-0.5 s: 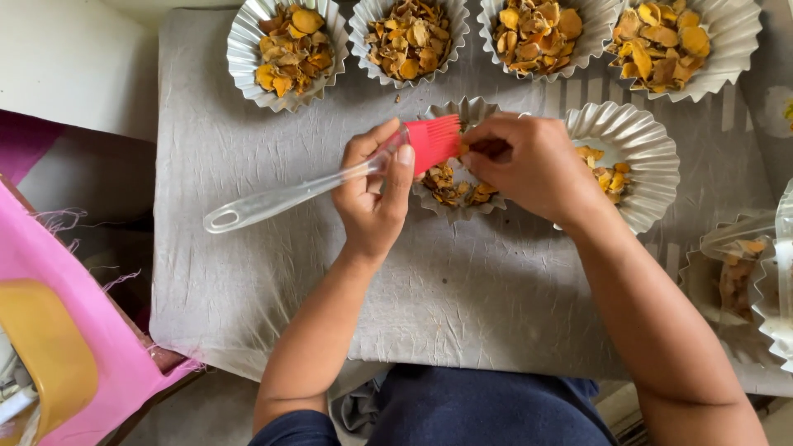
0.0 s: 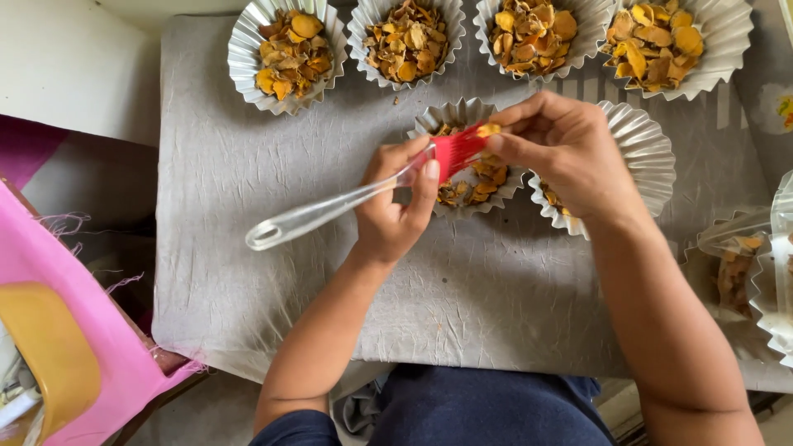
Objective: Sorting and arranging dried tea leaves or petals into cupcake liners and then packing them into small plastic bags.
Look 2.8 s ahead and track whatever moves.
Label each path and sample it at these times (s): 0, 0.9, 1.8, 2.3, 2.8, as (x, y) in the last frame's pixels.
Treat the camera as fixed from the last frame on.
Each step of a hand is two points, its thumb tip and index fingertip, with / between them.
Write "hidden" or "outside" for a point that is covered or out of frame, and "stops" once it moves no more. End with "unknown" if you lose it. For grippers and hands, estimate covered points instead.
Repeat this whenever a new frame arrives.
red silicone brush with clear handle: (369, 191) (329, 193) (352, 196) (353, 190) (343, 192)
left hand: (438, 165)/(432, 138) (390, 148)/(375, 121) (424, 173)/(415, 144) (420, 159)/(408, 131) (410, 153)/(396, 124)
right hand: (495, 146)/(500, 126) (440, 156)/(445, 149) (490, 165)/(489, 155) (630, 171)/(649, 212) (466, 164)/(469, 156)

